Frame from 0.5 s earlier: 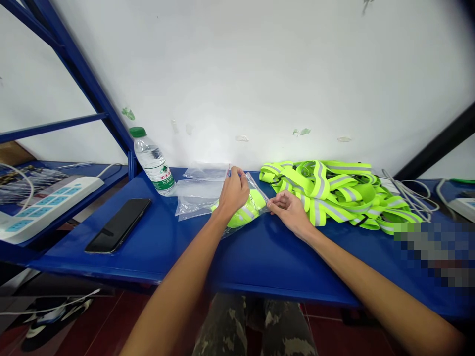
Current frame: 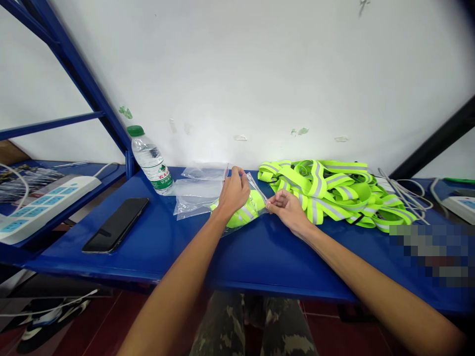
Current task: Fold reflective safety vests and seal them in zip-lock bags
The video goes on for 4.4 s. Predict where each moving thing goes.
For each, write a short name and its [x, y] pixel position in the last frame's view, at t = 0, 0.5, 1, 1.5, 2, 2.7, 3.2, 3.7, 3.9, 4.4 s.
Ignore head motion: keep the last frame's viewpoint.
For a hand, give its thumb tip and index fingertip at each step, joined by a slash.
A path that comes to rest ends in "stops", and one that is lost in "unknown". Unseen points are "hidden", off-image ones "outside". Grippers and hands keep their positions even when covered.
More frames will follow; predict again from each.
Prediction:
folded neon vest in zip-lock bag: [246, 208] [248, 207] [249, 209] [249, 210] [250, 211] [251, 212] [252, 214] stops
left hand: [245, 176]/[246, 175] [247, 176]/[248, 175] [248, 176]/[248, 175] [251, 177]/[251, 177] [253, 178]/[253, 177] [254, 178]/[254, 176] [256, 179]/[256, 177] [257, 180]/[257, 177] [258, 180]/[258, 178] [261, 182]/[260, 179]
right hand: [262, 205]/[277, 201] [263, 205]/[276, 201] [264, 205]/[275, 200] [264, 204]/[276, 198] [265, 203]/[278, 195] [266, 204]/[276, 192] [265, 203]/[278, 190] [266, 202]/[278, 191] [265, 202]/[279, 192] [265, 201]/[277, 196]

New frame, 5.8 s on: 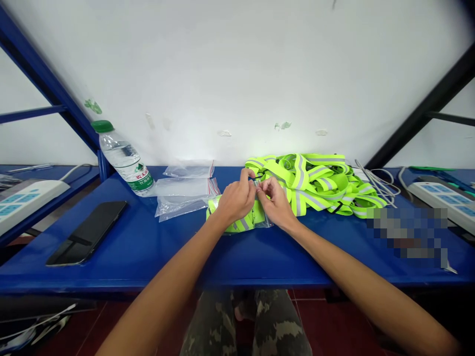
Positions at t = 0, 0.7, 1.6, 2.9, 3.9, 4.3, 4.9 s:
folded neon vest in zip-lock bag: [243, 216] [241, 213] [232, 199] [249, 204] [231, 155] [223, 174] [223, 170]
stack of clear zip-lock bags: [184, 191] [184, 191] [184, 191] [184, 191] [164, 195] [172, 196] [171, 198]
left hand: [253, 184]/[255, 177] [245, 177]/[249, 172] [222, 166]/[223, 162] [250, 179]/[246, 193] [200, 175]/[202, 158] [205, 188]/[209, 182] [224, 191]/[221, 192]
right hand: [256, 187]/[264, 191] [255, 190]/[260, 191] [256, 193]/[259, 191] [254, 187]/[259, 193] [251, 168]/[243, 146] [227, 185]/[220, 176] [232, 189]/[226, 171]

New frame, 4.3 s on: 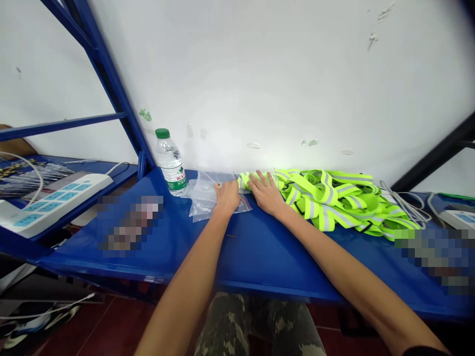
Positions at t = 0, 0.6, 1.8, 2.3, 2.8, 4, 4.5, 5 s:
neon reflective strap vest: hidden hidden [298, 191] [286, 180] [295, 197] [279, 174] [291, 191] [292, 176]
left hand: [235, 192]/[237, 187] [254, 197]/[249, 197] [284, 191]/[278, 174] [258, 157]/[256, 145] [281, 186]/[275, 165] [246, 125]/[247, 135] [291, 157]/[282, 170] [262, 184]/[260, 186]
right hand: [255, 191]/[248, 182] [260, 195]/[256, 178] [284, 210]/[280, 206] [287, 203]/[288, 200] unknown

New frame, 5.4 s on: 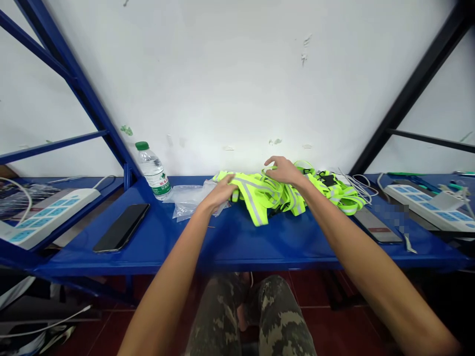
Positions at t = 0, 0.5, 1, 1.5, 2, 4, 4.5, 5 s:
neon reflective strap vest: [260, 193] [267, 202] [268, 198] [248, 186] [272, 192] [274, 178] [249, 183] [271, 188]
left hand: [240, 187]/[242, 178] [241, 205]/[242, 186] [234, 194]/[235, 192] [192, 152]/[190, 152] [219, 167]/[210, 159] [232, 150]/[230, 144] unknown
right hand: [267, 172]/[265, 167] [286, 190]/[282, 186] [290, 215]/[286, 210] [292, 195]/[288, 190] [311, 140]/[312, 141] [329, 151]/[337, 138] [257, 177]/[257, 168] [295, 123]/[300, 118]

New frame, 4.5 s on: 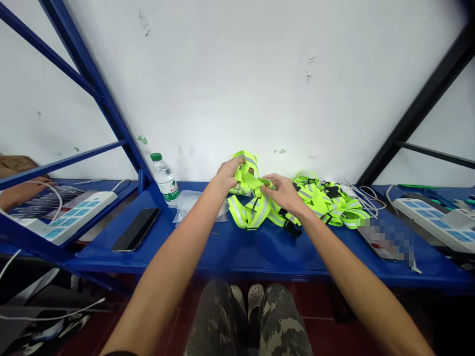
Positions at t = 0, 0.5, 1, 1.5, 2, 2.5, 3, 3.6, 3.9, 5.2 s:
neon reflective strap vest: [252, 196] [272, 201] [251, 196] [248, 191] [248, 196] [238, 207] [231, 205] [229, 202] [232, 201] [243, 186]
pile of neon reflective strap vests: [329, 202] [329, 202] [329, 202] [329, 202] [329, 202] [329, 202] [329, 202] [318, 201] [324, 200] [317, 192]
right hand: [259, 191]/[260, 182] [296, 145]/[301, 138] [259, 174]/[269, 145] [286, 168]/[289, 170] [266, 165]/[281, 171] [276, 164]/[273, 162] [276, 169]/[278, 164] [270, 204]/[267, 192] [288, 181]/[293, 169] [284, 173]/[294, 170]

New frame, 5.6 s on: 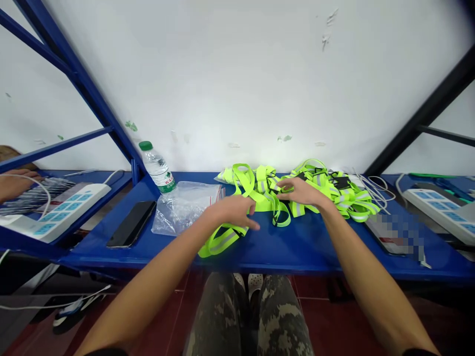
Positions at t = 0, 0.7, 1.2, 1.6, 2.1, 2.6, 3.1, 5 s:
neon reflective strap vest: [249, 201] [260, 192] [258, 199] [266, 182] [264, 192] [269, 196] [272, 191] [264, 198]
left hand: [257, 227]/[251, 214] [239, 178]/[239, 170] [253, 183]/[253, 178] [268, 174]/[264, 169] [267, 176]/[266, 175] [275, 191]/[273, 172] [281, 182]/[275, 173] [274, 171]/[261, 160]
right hand: [276, 195]/[276, 184] [298, 168]/[311, 175] [280, 196]/[274, 184] [298, 147]/[300, 139] [291, 184]/[284, 169] [279, 176]/[282, 180] [285, 175]/[288, 174] [286, 204]/[278, 199]

